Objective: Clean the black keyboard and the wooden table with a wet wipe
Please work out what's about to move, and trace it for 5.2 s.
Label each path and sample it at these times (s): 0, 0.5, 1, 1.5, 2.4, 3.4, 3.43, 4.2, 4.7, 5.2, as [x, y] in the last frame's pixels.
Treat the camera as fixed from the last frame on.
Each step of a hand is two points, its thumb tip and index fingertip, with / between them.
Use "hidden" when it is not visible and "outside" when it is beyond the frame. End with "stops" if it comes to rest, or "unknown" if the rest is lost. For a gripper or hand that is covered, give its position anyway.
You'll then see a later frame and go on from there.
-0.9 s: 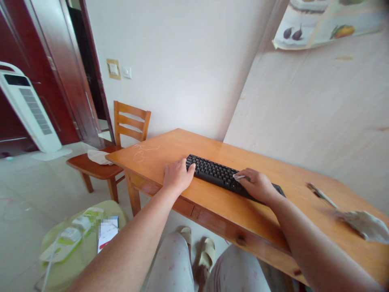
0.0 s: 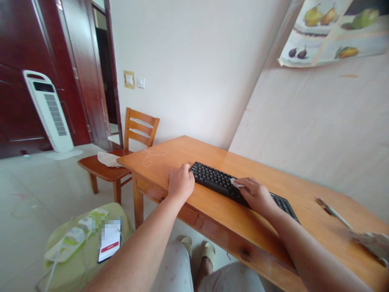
white wet wipe: [236, 183] [231, 186] [229, 186] [202, 181] [198, 163] [205, 167] [206, 168] [233, 174] [203, 160] [199, 162]
left hand: [188, 172]/[190, 169] [186, 172]/[189, 167] [186, 173]/[188, 169] [184, 172]/[185, 168] [182, 172]/[181, 165] [185, 174]/[185, 168] stops
right hand: [241, 189]/[232, 185] [237, 192]/[228, 188] [235, 191]/[225, 188] [210, 183]/[198, 182] [202, 164]/[196, 163] [211, 168]/[203, 168] [213, 169]/[205, 169] [238, 176]/[229, 177] [205, 160]/[202, 159] [200, 162]/[197, 161]

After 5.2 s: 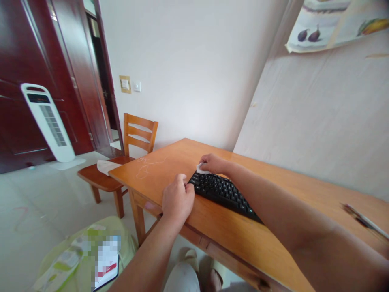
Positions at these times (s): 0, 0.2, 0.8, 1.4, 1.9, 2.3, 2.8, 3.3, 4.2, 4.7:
white wet wipe: [201, 169] [205, 171] [228, 180] [251, 188] [272, 196] [293, 204] [300, 198] [311, 219] [297, 237] [273, 255]
left hand: [187, 185]/[187, 179] [187, 185]/[187, 178] [187, 183]/[187, 178] [186, 182]/[185, 177] [186, 180]/[184, 177] [185, 180]/[183, 177] [188, 180]/[184, 176] [191, 180]/[186, 178] [269, 248]/[257, 214] [259, 261]/[265, 230]
right hand: [203, 169]/[200, 168] [207, 171]/[204, 170] [229, 181]/[226, 179] [254, 189]/[249, 186] [275, 197]/[268, 194] [296, 205]/[287, 201] [307, 198]/[295, 192] [329, 232]/[311, 230] [315, 248]/[294, 226] [287, 269]/[269, 253]

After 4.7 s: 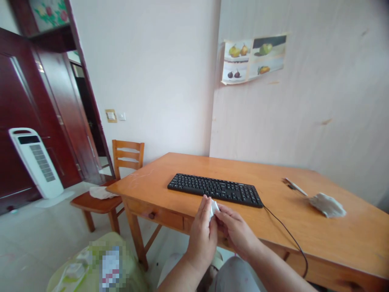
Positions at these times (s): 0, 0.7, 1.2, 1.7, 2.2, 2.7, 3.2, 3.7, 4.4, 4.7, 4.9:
white wet wipe: [213, 209] [174, 181] [176, 180] [177, 180] [179, 180] [181, 183] [177, 192] hidden hidden hidden hidden
left hand: [210, 218]/[211, 198] [173, 185]/[174, 179] [200, 191]/[200, 187] [192, 190]/[195, 188] [180, 184]/[184, 182] [178, 182]/[183, 180] [182, 188]/[180, 191] [183, 191]/[185, 190] stops
right hand: [215, 212]/[209, 208] [242, 202]/[244, 192] [239, 205]/[242, 195] [239, 206]/[242, 195] [239, 207]/[241, 196] [238, 206]/[239, 194] [209, 186]/[207, 190] [207, 194]/[205, 192] stops

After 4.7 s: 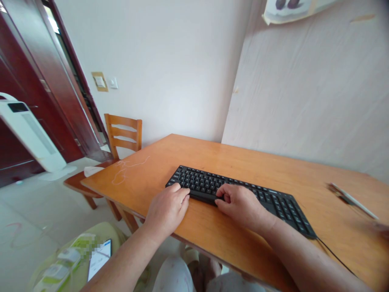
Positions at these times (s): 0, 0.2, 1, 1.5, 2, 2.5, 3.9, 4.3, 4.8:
white wet wipe: hidden hidden hidden hidden hidden hidden [187, 213] [193, 208] [215, 214]
black spacebar keycap: [202, 195] [202, 196] [203, 196] [203, 193] [202, 193] [199, 194] [209, 182] [213, 177] [226, 184]
left hand: [188, 197]/[190, 195] [188, 197]/[191, 195] [188, 197]/[190, 195] [189, 196]/[190, 190] [189, 194]/[192, 190] [188, 194]/[191, 189] [190, 177]/[189, 174] [194, 174]/[191, 169] [216, 196]/[212, 184]
right hand: [220, 201]/[220, 201] [220, 201]/[220, 201] [221, 202]/[221, 201] [218, 198]/[218, 196] [213, 199]/[213, 196] [212, 202]/[208, 197] [234, 179]/[230, 184] [239, 182]/[232, 182] [223, 188]/[221, 172]

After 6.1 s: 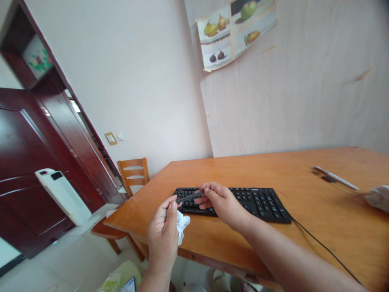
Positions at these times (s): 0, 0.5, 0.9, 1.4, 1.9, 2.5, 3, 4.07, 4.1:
white wet wipe: [182, 225] [182, 224] [190, 230] [191, 233] [192, 233] [186, 224] [190, 227] [189, 234] [189, 234]
black spacebar keycap: [190, 197] [189, 196] [195, 194] [196, 196] [197, 196] [199, 197] [195, 200] stops
left hand: [174, 204]/[175, 198] [178, 203]/[174, 193] [187, 205]/[185, 199] [190, 206]/[187, 201] [190, 207]/[187, 201] [191, 214]/[190, 206] [190, 212]/[188, 207] [181, 208]/[183, 201] [180, 208]/[183, 201]
right hand: [202, 187]/[201, 191] [203, 186]/[205, 194] [197, 196]/[202, 183] [203, 188]/[203, 187] [198, 198]/[203, 187] [192, 206]/[202, 183] [206, 184]/[202, 187] [205, 189]/[205, 189] [205, 189]/[206, 188]

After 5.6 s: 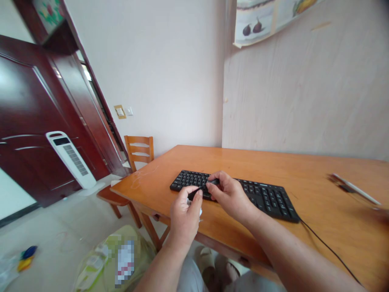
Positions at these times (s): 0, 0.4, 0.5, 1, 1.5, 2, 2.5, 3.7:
white wet wipe: [200, 213] [196, 218] [195, 220] [192, 221] [186, 217] [178, 210] [179, 210] hidden
black spacebar keycap: [203, 189] [200, 191] [200, 191] [201, 189] [198, 190] [194, 186] [194, 188] [194, 190]
left hand: [201, 191]/[199, 191] [197, 191]/[198, 194] [196, 191]/[196, 193] [194, 189]/[195, 193] [188, 189]/[188, 188] [181, 185]/[182, 182] [180, 189]/[185, 186] [180, 192]/[186, 186]
right hand: [207, 185]/[209, 182] [206, 185]/[206, 186] [208, 180]/[206, 184] [207, 184]/[206, 182] [206, 189]/[203, 182] [209, 189]/[206, 186] [205, 192]/[203, 192] [206, 192]/[203, 192]

